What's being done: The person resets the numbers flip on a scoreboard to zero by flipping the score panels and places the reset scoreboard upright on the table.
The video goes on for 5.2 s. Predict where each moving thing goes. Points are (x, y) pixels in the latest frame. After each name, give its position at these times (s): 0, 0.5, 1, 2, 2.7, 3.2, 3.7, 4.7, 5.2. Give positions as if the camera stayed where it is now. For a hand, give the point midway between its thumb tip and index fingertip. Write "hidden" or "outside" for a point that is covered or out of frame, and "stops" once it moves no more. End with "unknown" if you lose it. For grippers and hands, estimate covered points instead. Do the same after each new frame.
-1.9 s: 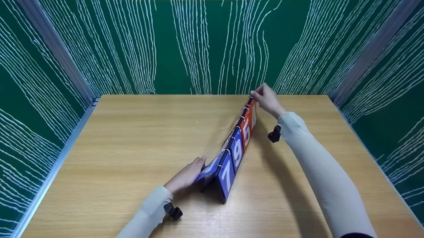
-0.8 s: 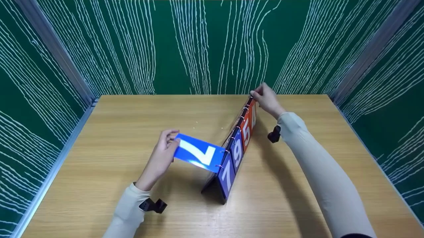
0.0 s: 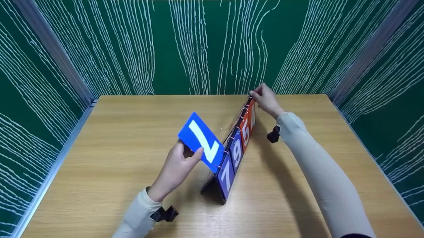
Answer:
blue number card (7/8): (202, 141) (215, 140) (227, 147) (249, 178) (235, 178) (227, 170) (227, 168) (225, 175) (225, 175)
left hand: (209, 141) (224, 144) (238, 154) (255, 181) (247, 187) (246, 186) (247, 185) (248, 182) (224, 150)

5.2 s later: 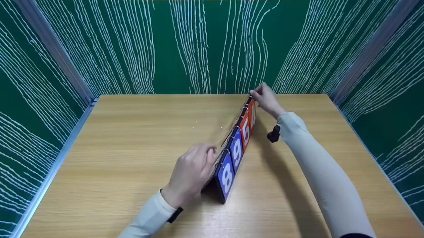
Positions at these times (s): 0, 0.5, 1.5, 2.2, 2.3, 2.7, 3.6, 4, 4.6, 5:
blue number card (8/0): hidden (211, 174) (212, 173) (211, 172) (211, 171) (212, 169) (209, 166) (207, 162) (204, 159) (200, 154)
left hand: (224, 150) (220, 152) (220, 160) (218, 163) (218, 162) (218, 161) (209, 156) (205, 152) (198, 146) (188, 138)

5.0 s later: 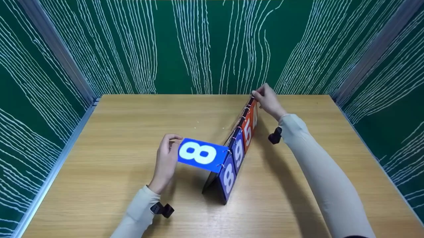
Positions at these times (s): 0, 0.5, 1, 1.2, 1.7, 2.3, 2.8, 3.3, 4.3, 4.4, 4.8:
blue number card (8/0): (201, 155) (201, 149) (205, 143) (209, 142) (222, 141) (246, 152) (256, 175) (246, 181) (229, 169) stops
left hand: (189, 138) (189, 132) (192, 126) (206, 129) (232, 145) (245, 158) (252, 172) (253, 183) (245, 188) stops

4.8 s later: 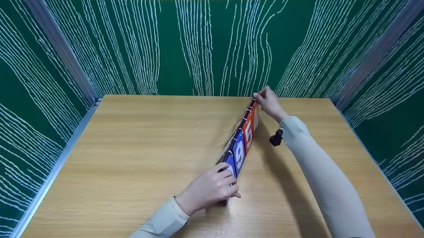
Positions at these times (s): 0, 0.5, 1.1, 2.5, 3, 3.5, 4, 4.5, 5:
left hand: (246, 190) (247, 192) (250, 190) (223, 131) (229, 134) (237, 145) (232, 144) stops

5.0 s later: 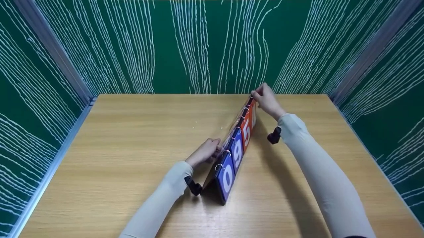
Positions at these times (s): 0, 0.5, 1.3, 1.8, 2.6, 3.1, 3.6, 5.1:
blue number card (9/0): (225, 145) (223, 143) (215, 139) (212, 130) (217, 118) (222, 116) (231, 115) (257, 153)
left hand: (229, 144) (225, 140) (208, 135) (198, 121) (213, 108) (228, 111) (241, 115) (253, 152)

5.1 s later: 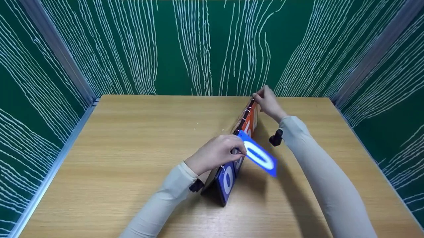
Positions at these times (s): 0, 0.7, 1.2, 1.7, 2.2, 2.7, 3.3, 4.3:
blue number card (9/0): (257, 155) (238, 157) stops
left hand: (253, 154) (255, 156) (256, 155) (257, 152) (256, 133) (245, 112) (248, 117) (242, 127)

